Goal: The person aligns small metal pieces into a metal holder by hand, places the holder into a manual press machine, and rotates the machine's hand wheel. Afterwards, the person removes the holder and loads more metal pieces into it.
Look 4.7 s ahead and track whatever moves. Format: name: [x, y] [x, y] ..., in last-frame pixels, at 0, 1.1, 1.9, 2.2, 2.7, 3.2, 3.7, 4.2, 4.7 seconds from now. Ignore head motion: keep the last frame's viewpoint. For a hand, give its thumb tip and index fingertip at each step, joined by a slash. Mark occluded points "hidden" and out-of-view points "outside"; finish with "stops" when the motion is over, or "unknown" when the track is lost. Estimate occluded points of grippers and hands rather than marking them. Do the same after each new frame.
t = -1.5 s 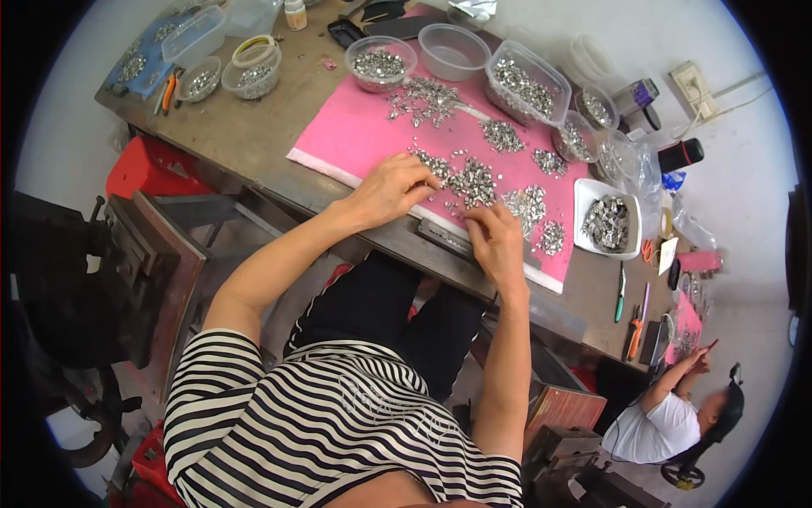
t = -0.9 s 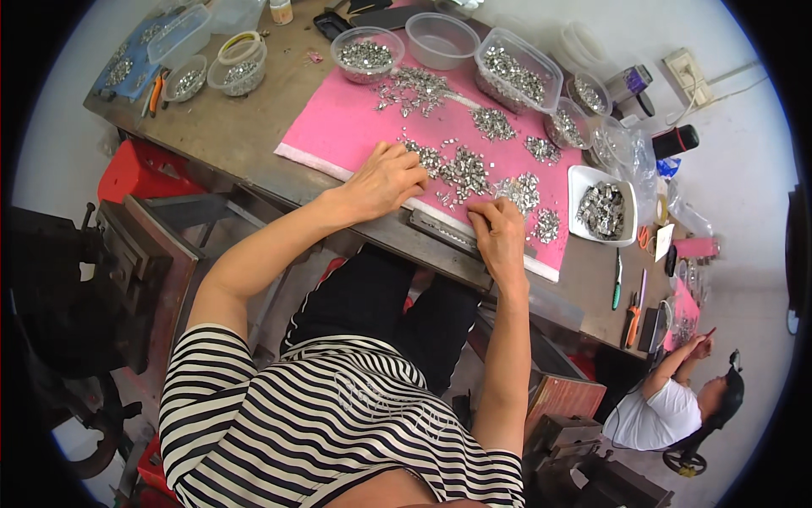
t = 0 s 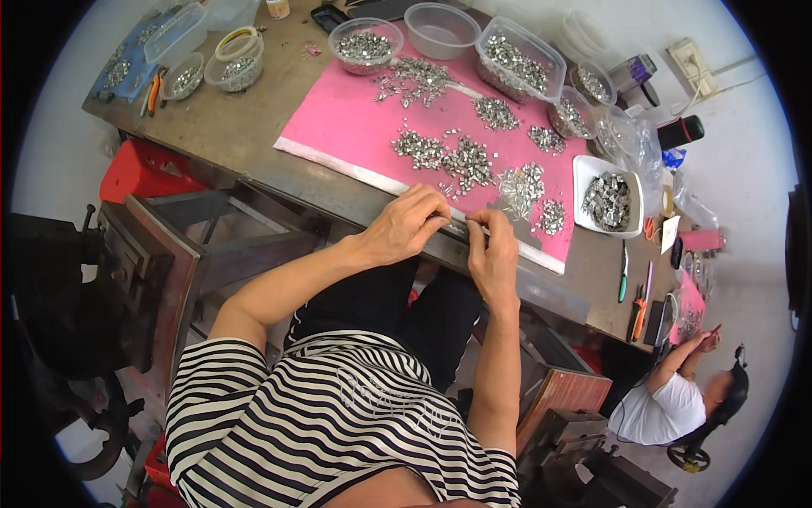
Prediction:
long dark metal holder: [454, 231] [442, 220] [453, 227] [453, 230] [454, 232] [456, 230] [435, 221] [442, 217] [445, 219]
left hand: [442, 221]/[440, 214] [436, 184]/[436, 179] [445, 208]/[446, 204] [451, 224]/[450, 218] [452, 228]/[453, 222] [450, 227]/[449, 220] [438, 222]/[440, 216] stops
right hand: [471, 224]/[474, 219] [462, 197]/[461, 193] [467, 228]/[472, 224] [467, 230]/[469, 225] [465, 234]/[469, 229] [468, 231]/[470, 223] [435, 191]/[440, 187] [460, 194]/[461, 193] [459, 195]/[458, 197]

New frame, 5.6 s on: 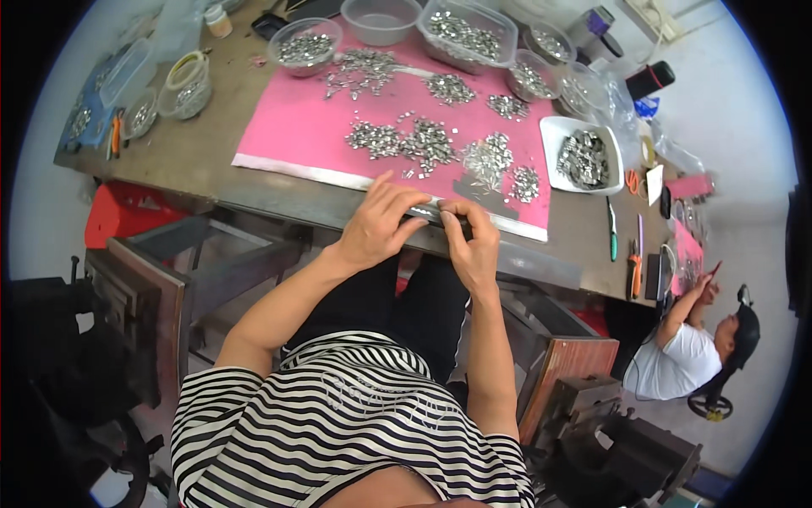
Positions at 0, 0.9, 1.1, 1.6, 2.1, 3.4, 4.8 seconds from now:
long dark metal holder: [428, 213] [425, 215] [425, 215] [419, 213] [413, 208] [446, 220] [434, 215]
left hand: [421, 221]/[424, 198] [421, 220]/[420, 203] [422, 220]/[421, 203] [408, 183]/[406, 176] [403, 167]/[400, 166] [437, 215]/[434, 210] [426, 222]/[433, 199]
right hand: [446, 212]/[448, 206] [442, 216]/[445, 211] [442, 216]/[445, 211] [444, 216]/[447, 212] [440, 200]/[436, 191] [456, 192]/[459, 186] [454, 218]/[453, 212]

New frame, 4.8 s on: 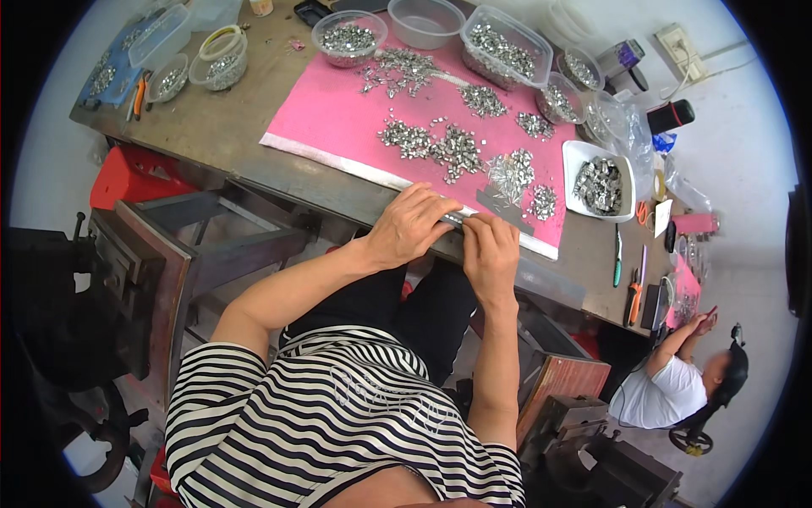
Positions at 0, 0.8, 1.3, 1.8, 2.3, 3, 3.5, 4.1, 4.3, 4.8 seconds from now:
long dark metal holder: [454, 220] [447, 216] [441, 220] [448, 229] [557, 422] [563, 424] stops
strip of joined metal links: hidden hidden [435, 215] [449, 227] [555, 425] [564, 424] [565, 426] hidden hidden hidden
left hand: [445, 226]/[456, 204] [427, 213]/[435, 195] [392, 209]/[403, 175] [406, 209]/[418, 189] [566, 388]/[583, 386] [575, 417]/[586, 414] [533, 439]/[577, 416] [529, 440]/[576, 419] [533, 440]/[579, 422] [537, 443]/[581, 426]
right hand: [473, 226]/[473, 220] [463, 225]/[471, 224] [467, 256]/[487, 223] [475, 274]/[497, 246] [528, 442]/[541, 450] [537, 415]/[541, 431] outside outside outside outside

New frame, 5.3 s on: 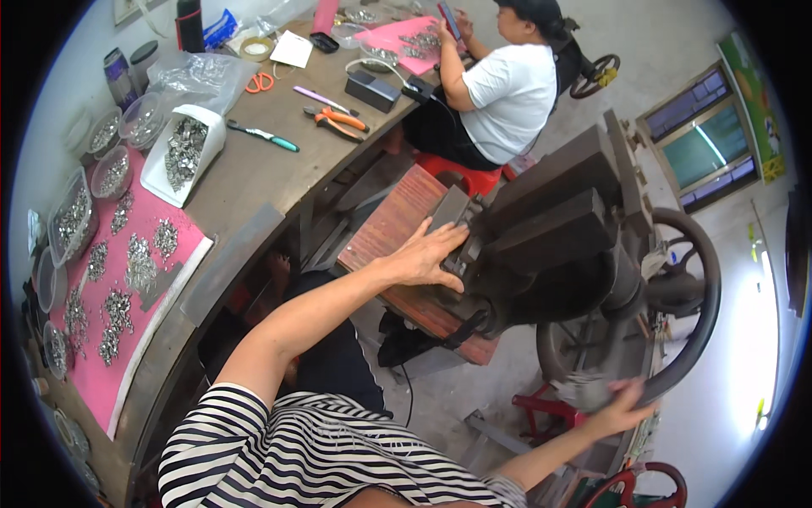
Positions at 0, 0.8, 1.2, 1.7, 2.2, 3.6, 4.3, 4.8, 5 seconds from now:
long dark metal holder: [459, 251] [464, 247] [464, 238] [465, 241] [447, 253] [174, 331] [170, 325] [165, 334] [166, 334]
black press hand wheel: [634, 305] [637, 302] [635, 308] [634, 307] [634, 304] [622, 336] [622, 336] hidden hidden
left hand: [461, 292]/[468, 231] [460, 285]/[467, 225] [468, 215]/[490, 187] [455, 249]/[467, 219] [443, 262]/[447, 246] [167, 357]/[155, 342] [163, 348]/[151, 338] [140, 405]/[141, 392] [155, 383]/[140, 373]
right hand: [652, 376]/[658, 377] [653, 360]/[666, 365] [710, 295]/[728, 278] [713, 286]/[722, 270] [701, 304]/[710, 292] [195, 313]/[179, 301] [185, 327]/[168, 297] [189, 313]/[172, 292] [188, 316]/[171, 296]

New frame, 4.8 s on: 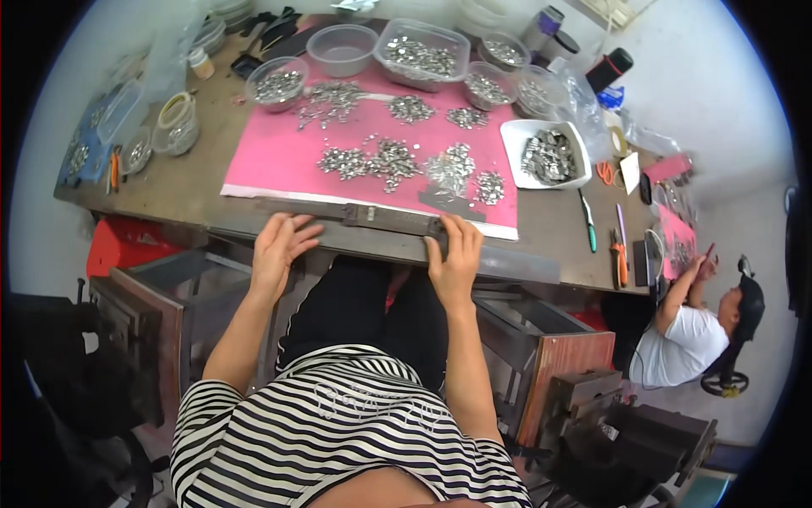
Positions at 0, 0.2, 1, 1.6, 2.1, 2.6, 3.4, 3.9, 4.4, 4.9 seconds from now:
strip of joined metal links: [396, 218] [393, 218] [442, 185] hidden hidden hidden hidden hidden hidden hidden
left hand: [291, 219]/[302, 213] [343, 236]/[339, 213] [378, 234]/[368, 196] [470, 204]/[466, 196] [456, 203]/[452, 198] [462, 205]/[461, 199] [408, 225]/[406, 218] [406, 223]/[405, 216] [409, 224]/[409, 215] [376, 213]/[378, 204]
right hand: [429, 238]/[444, 216] [426, 240]/[440, 216] [474, 190]/[474, 182] [482, 220]/[481, 215] [482, 213]/[484, 210] [476, 215]/[478, 212] [425, 225]/[425, 219] [475, 198]/[475, 193] [470, 202]/[474, 200] [413, 222]/[415, 218]

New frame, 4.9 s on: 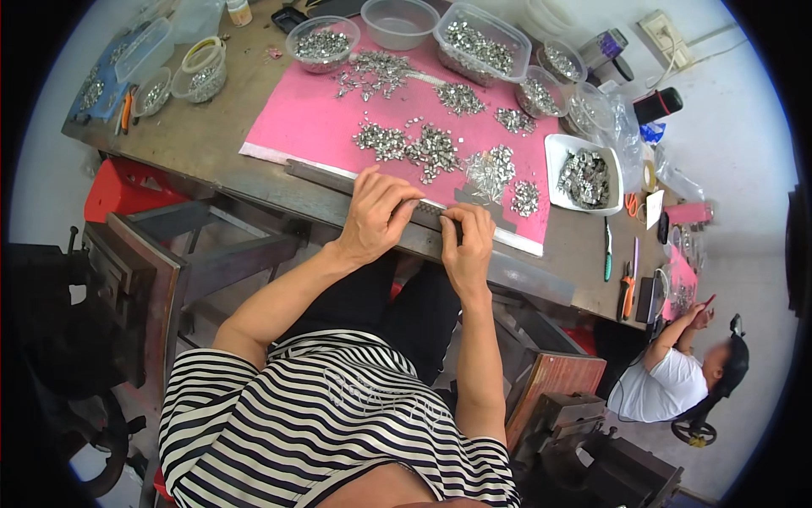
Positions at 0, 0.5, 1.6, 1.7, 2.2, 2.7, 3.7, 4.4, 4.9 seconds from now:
long dark metal holder: [419, 213] [441, 221] [440, 220] [445, 221] [438, 218] [441, 219] [430, 215] [398, 205] [398, 205]
left hand: [411, 201]/[417, 194] [447, 220]/[445, 198] [436, 212]/[444, 202] [436, 211]/[445, 201] [438, 213]/[446, 204] [435, 210]/[445, 202] [412, 197]/[409, 172] [389, 163]/[385, 162] [398, 187]/[395, 181]
right hand: [446, 218]/[449, 214] [511, 221]/[512, 213] [511, 192]/[514, 192] [495, 211]/[498, 209] [464, 233]/[465, 223] [466, 224]/[471, 215] [471, 222]/[472, 215] [411, 168]/[414, 165] [430, 188]/[434, 185]

